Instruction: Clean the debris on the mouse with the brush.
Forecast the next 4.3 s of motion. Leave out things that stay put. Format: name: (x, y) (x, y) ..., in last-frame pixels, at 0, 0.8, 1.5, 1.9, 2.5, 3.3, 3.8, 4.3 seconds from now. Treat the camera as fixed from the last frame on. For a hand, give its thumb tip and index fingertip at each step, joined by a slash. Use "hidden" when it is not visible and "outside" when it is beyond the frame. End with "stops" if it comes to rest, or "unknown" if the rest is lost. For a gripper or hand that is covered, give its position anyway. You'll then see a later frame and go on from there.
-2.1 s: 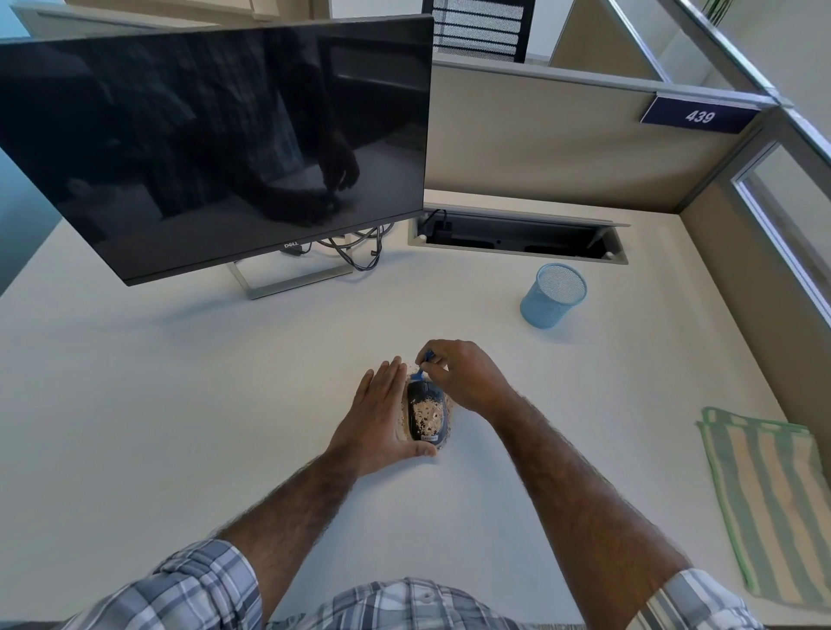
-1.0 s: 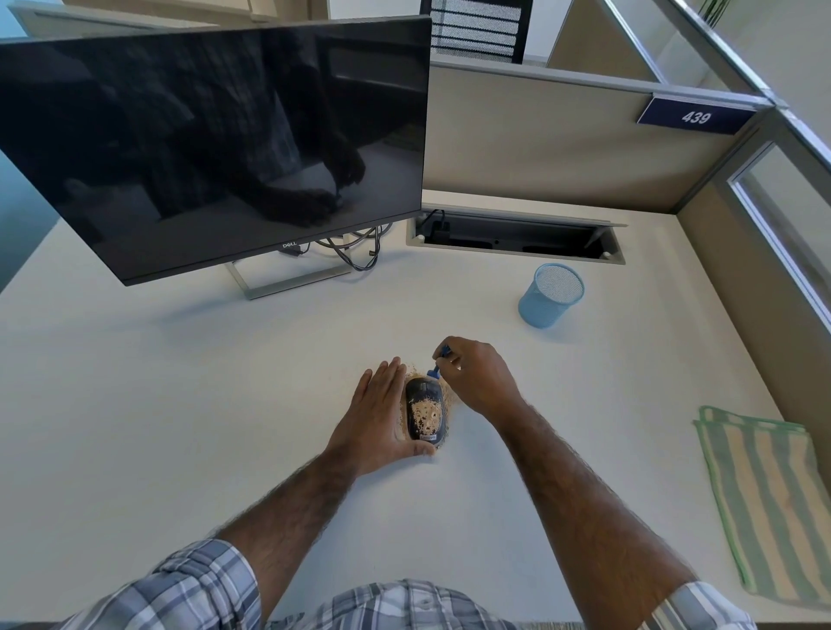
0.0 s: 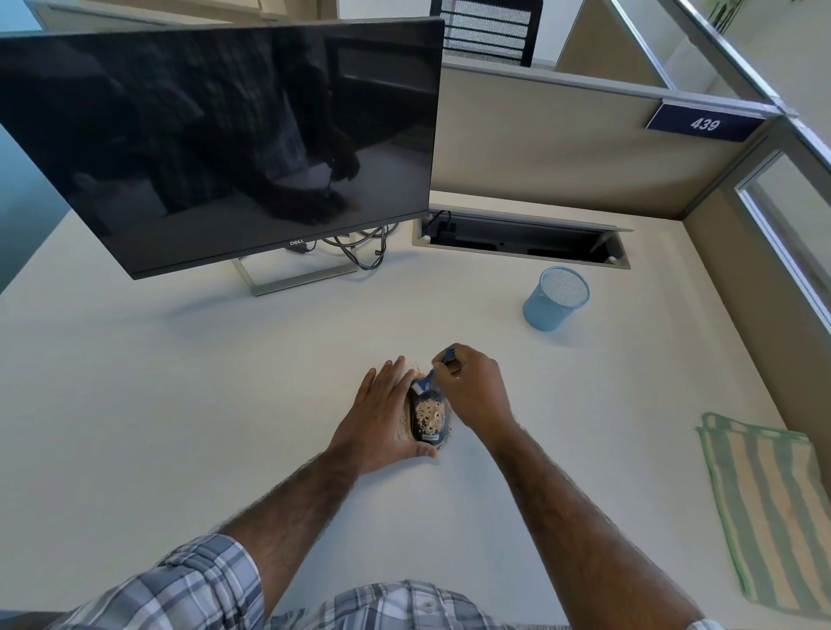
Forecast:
small blue brush: (436, 368) (454, 366) (459, 369) (455, 380) (459, 384) (465, 386) (466, 394) (463, 399)
right hand: (441, 367)/(435, 370) (458, 370)/(448, 368) (454, 377)/(449, 377) (454, 383)/(451, 383) (455, 387)/(449, 387) (462, 392)/(456, 389) (465, 398)/(457, 394) (462, 400)/(458, 400)

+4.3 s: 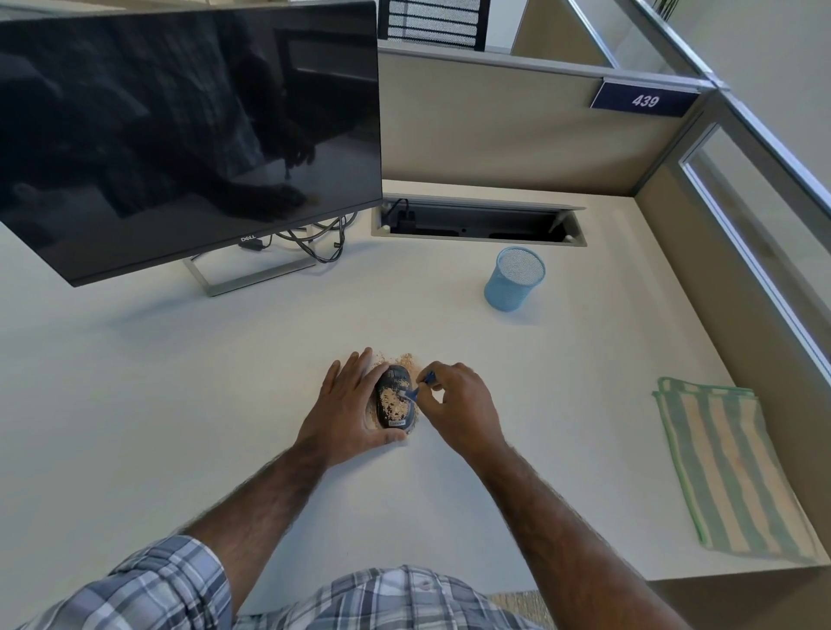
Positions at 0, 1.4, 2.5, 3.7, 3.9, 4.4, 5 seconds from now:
small blue brush: (425, 382) (421, 368) (422, 361) (412, 366) (411, 366) (411, 369) (402, 373)
right hand: (423, 383)/(419, 383) (419, 369)/(416, 371) (421, 365)/(419, 368) (412, 369)/(411, 374) (408, 372)/(408, 378) (405, 377)/(408, 383) (396, 379)/(401, 385)

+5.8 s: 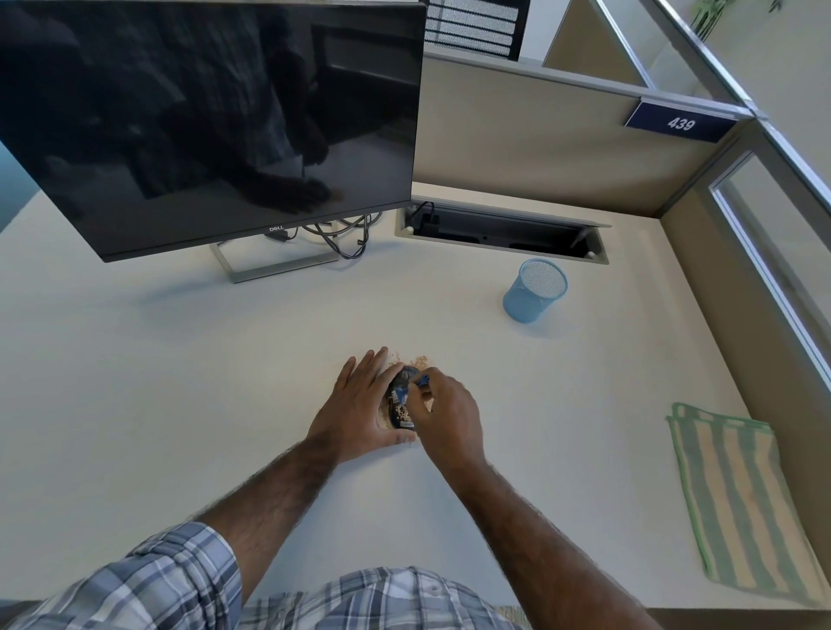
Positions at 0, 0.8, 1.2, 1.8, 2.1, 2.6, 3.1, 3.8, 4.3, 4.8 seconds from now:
small blue brush: (418, 382) (407, 400) (416, 396) (403, 402) (428, 380) (436, 380) (446, 385) (445, 401) (453, 409) (443, 399)
right hand: (417, 387)/(417, 391) (408, 405)/(407, 399) (415, 402)/(414, 397) (405, 401)/(401, 402) (425, 383)/(421, 385) (431, 383)/(425, 385) (443, 390)/(437, 391) (442, 407)/(436, 402) (454, 412)/(445, 407) (445, 403)/(436, 392)

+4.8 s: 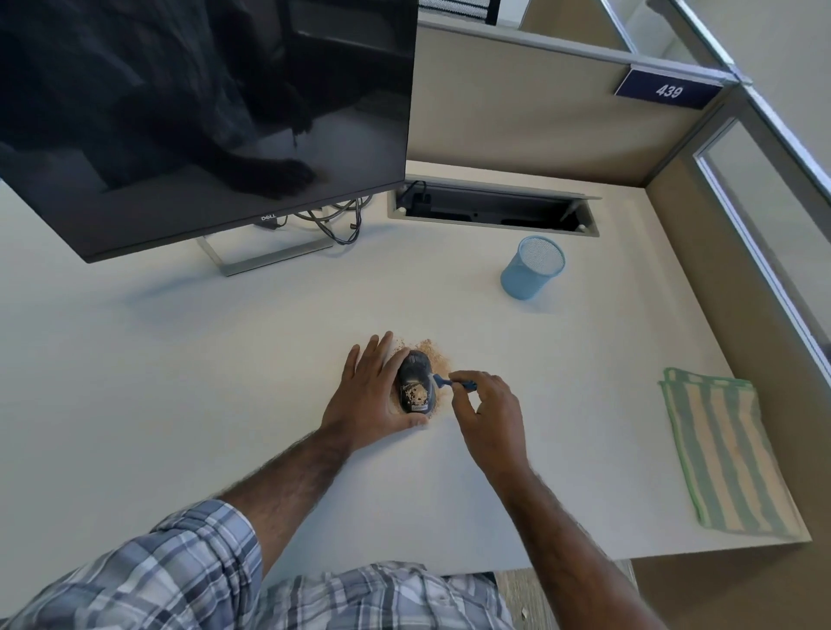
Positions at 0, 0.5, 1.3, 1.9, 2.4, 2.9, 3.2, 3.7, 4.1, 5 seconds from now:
small blue brush: (456, 383) (450, 391) (444, 388) (441, 396) (447, 398) (445, 383) (435, 392) (424, 395) (422, 397) (441, 406)
right hand: (458, 387)/(448, 377) (450, 396)/(441, 388) (442, 394)/(435, 388) (440, 405)/(432, 396) (443, 404)/(435, 396) (443, 392)/(435, 385) (433, 393)/(423, 386) (424, 397)/(415, 393) (422, 399)/(414, 396) (445, 409)/(433, 403)

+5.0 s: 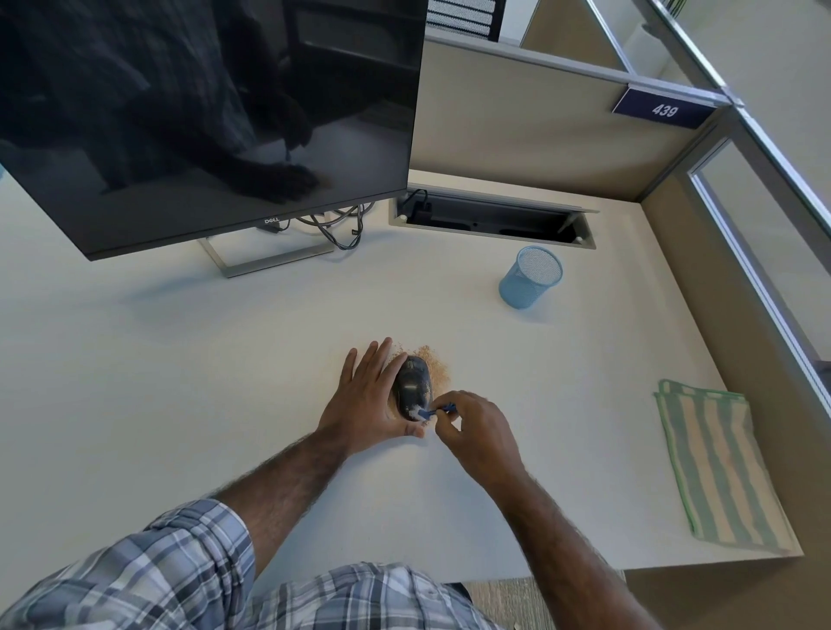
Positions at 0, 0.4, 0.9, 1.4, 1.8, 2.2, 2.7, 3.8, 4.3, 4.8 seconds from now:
small blue brush: (439, 410) (435, 416) (442, 416) (454, 396) (453, 385) (448, 399) (442, 386) (436, 396) (445, 400) (441, 416)
left hand: (427, 429)/(400, 352) (426, 431)/(400, 352) (426, 431)/(400, 352) (425, 429)/(400, 351) (424, 426)/(400, 353) (424, 425)/(401, 352) (424, 424)/(401, 352) (423, 423)/(399, 352) (416, 397)/(400, 352) (403, 385)/(399, 354)
right hand: (442, 413)/(431, 408) (436, 413)/(426, 408) (442, 418)/(433, 417) (452, 398)/(443, 396) (454, 393)/(444, 386) (452, 401)/(442, 393) (446, 393)/(438, 385) (436, 403)/(428, 397) (449, 405)/(439, 399) (442, 427)/(433, 415)

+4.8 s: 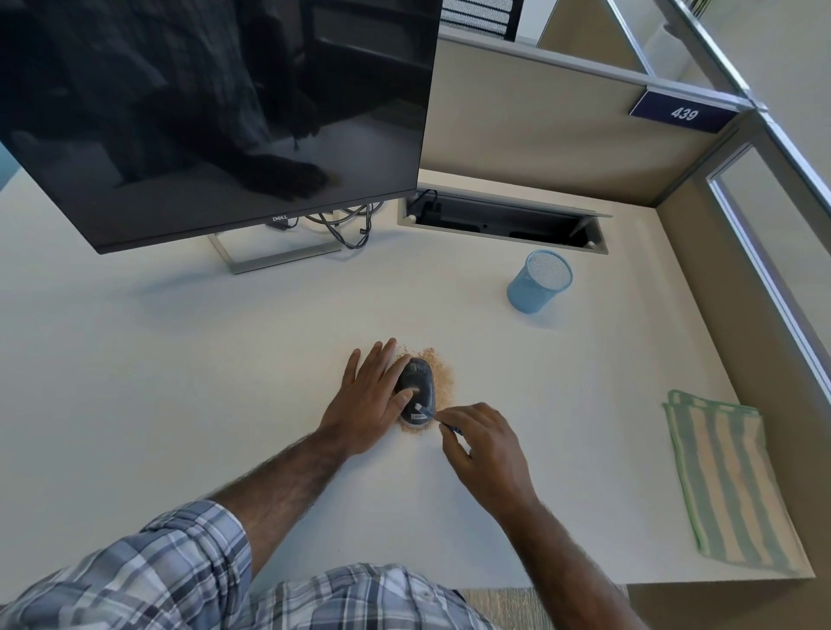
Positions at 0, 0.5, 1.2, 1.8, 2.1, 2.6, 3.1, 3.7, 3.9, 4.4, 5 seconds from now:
small blue brush: (443, 422) (422, 431) (442, 425) (441, 376) (435, 370) (410, 375) (422, 347) (425, 351) (438, 348) (444, 363) (439, 364)
left hand: (406, 388)/(403, 356) (407, 387)/(403, 355) (409, 388)/(404, 356) (412, 397)/(387, 341) (413, 397)/(388, 341) (415, 396)/(386, 341) (413, 398)/(384, 341) (413, 398)/(385, 341) (414, 398)/(385, 341) (414, 397)/(393, 346) (414, 398)/(404, 356)
right hand: (444, 433)/(435, 421) (427, 437)/(422, 439) (451, 430)/(443, 423) (438, 373)/(429, 370) (435, 370)/(427, 370) (412, 370)/(410, 375) (425, 348)/(418, 351) (427, 350)/(418, 352) (442, 349)/(431, 349) (449, 364)/(438, 362) (443, 364)/(432, 361)

